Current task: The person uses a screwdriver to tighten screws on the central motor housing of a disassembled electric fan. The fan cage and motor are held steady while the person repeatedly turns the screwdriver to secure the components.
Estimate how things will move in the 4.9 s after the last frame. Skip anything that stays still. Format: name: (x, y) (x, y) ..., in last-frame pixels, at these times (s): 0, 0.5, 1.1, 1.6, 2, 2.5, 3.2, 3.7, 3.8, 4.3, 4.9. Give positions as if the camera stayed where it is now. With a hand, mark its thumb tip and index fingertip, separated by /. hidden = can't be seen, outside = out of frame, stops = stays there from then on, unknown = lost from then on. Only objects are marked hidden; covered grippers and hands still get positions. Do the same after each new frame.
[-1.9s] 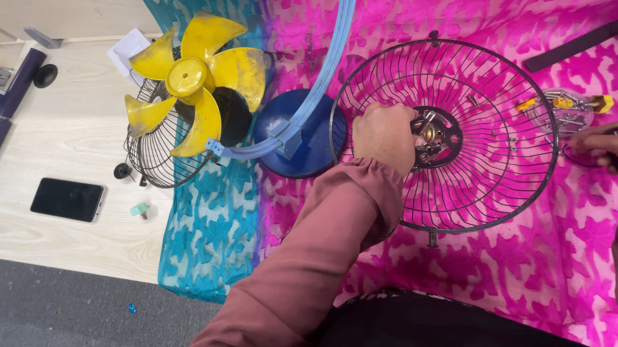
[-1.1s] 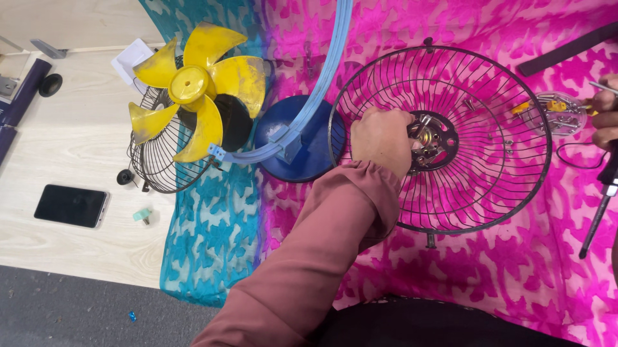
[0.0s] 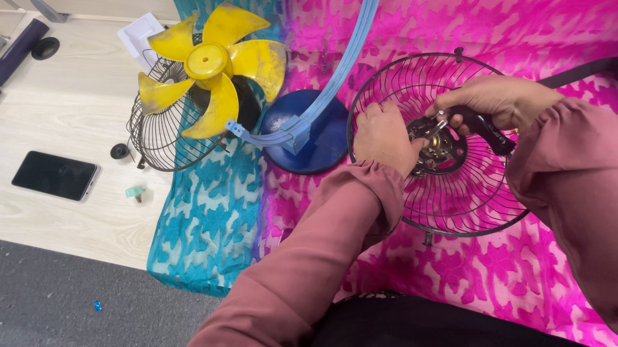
black-handled screwdriver: (491, 135) (491, 135) (512, 127) (514, 130) (513, 131) (514, 137) (529, 136) (536, 131) (536, 131) (522, 137) (522, 133)
long silver screw: (438, 114) (441, 111) (443, 107) (445, 112) (445, 118) (452, 117) (464, 113) (456, 115) (455, 112) (446, 121) (442, 121)
left hand: (423, 145)/(391, 114) (418, 146)/(410, 113) (428, 144)/(413, 118) (425, 142)/(416, 119) (425, 144)/(421, 117) (424, 141)/(413, 118) (426, 143)/(418, 121) (429, 153)/(425, 111) (434, 159)/(425, 110) (443, 170)/(427, 109) (443, 168)/(424, 112)
right hand: (434, 108)/(432, 118) (432, 107)/(431, 116) (457, 97)/(447, 104) (455, 101)/(451, 108) (457, 105)/(451, 111) (460, 107)/(454, 114) (477, 102)/(471, 107) (474, 107)/(465, 111) (474, 105)/(464, 108) (461, 119)/(453, 117) (450, 119)/(446, 117)

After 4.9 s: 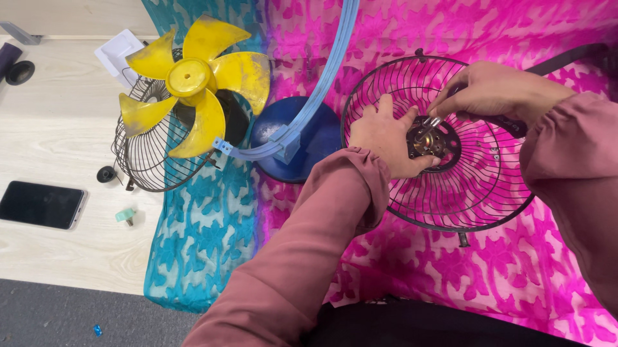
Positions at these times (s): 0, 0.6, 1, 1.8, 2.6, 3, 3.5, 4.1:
black-handled screwdriver: (510, 125) (542, 54) (566, 125) (549, 186) (599, 147) (518, 123) (498, 125) (499, 130)
long silver screw: hidden hidden hidden (489, 144) (461, 120) (444, 106) (429, 121) hidden
right hand: (437, 116)/(434, 113) (513, 75)/(517, 68) (519, 94)/(515, 98) (506, 146)/(496, 137) (555, 80)/(553, 87) (455, 102)/(456, 113) (438, 118)/(436, 124) (439, 118)/(440, 120)

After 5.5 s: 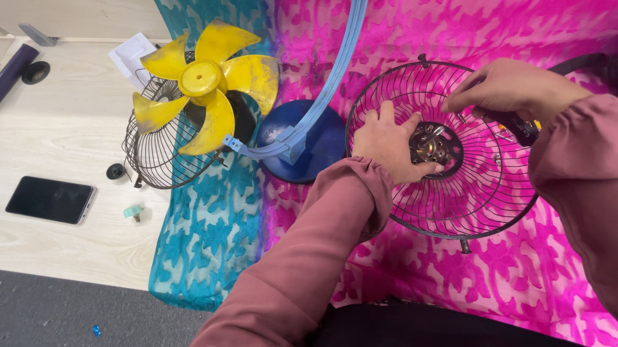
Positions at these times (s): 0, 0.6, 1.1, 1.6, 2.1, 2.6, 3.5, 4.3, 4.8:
black-handled screwdriver: (516, 125) (503, 142) (495, 144) (541, 39) (516, 58) (506, 73) (483, 77) (464, 66) (473, 69)
long silver screw: (458, 115) (428, 130) (427, 128) hidden hidden hidden hidden hidden hidden
right hand: (449, 109)/(455, 108) (434, 128)/(440, 126) (431, 126)/(443, 127) outside (523, 39)/outside (508, 58)/(544, 11) (500, 60)/(505, 6) (472, 40)/outside (478, 50)/outside

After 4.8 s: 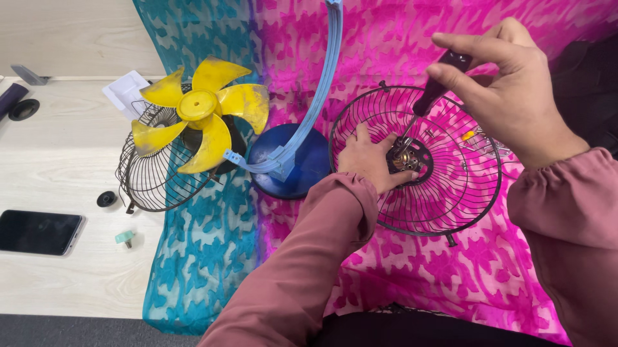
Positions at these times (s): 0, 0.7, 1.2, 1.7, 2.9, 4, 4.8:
right hand: (435, 76)/(442, 39) (432, 69)/(436, 27) (439, 66)/(437, 34) (430, 66)/(424, 38) (425, 65)/(423, 28) (422, 77)/(423, 48) (432, 61)/(423, 28)

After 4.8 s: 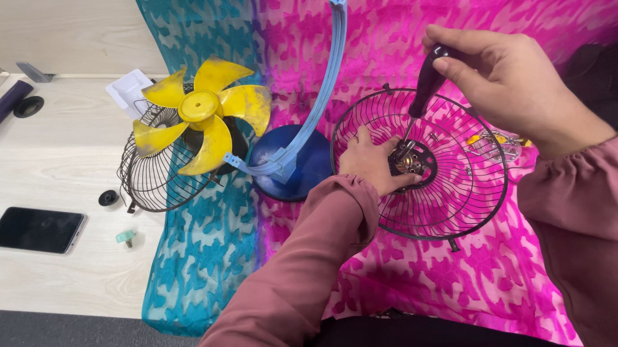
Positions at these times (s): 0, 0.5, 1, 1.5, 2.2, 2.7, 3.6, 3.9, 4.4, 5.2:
black-handled screwdriver: (426, 89) (430, 92) (429, 92) (435, 91) (420, 88) (427, 88) (432, 86) (425, 91) (425, 88) (440, 92)
right hand: (436, 64)/(427, 30) (436, 68)/(420, 42) (430, 64)/(429, 31) (441, 63)/(459, 29) (426, 61)/(423, 35) (429, 70)/(431, 26) (426, 66)/(431, 30) (430, 59)/(431, 25) (423, 65)/(416, 37) (435, 65)/(442, 30)

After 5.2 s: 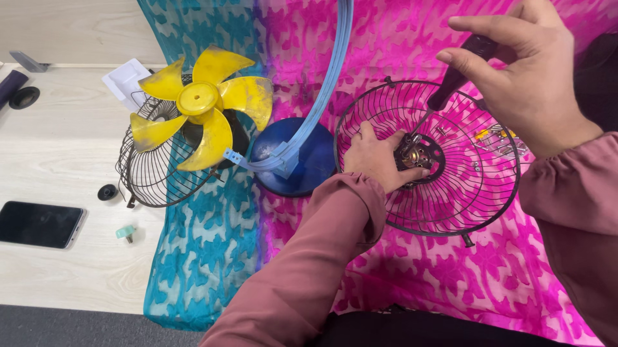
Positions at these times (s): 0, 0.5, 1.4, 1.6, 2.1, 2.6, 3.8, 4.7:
black-handled screwdriver: (450, 84) (429, 82) (447, 83) (436, 87) stops
right hand: (445, 56)/(454, 18) (440, 60)/(428, 18) (439, 65)/(446, 20) (443, 65)/(430, 25) (446, 62)/(426, 24) (454, 72)/(441, 32) (458, 68)/(445, 40) (448, 81)/(431, 44)

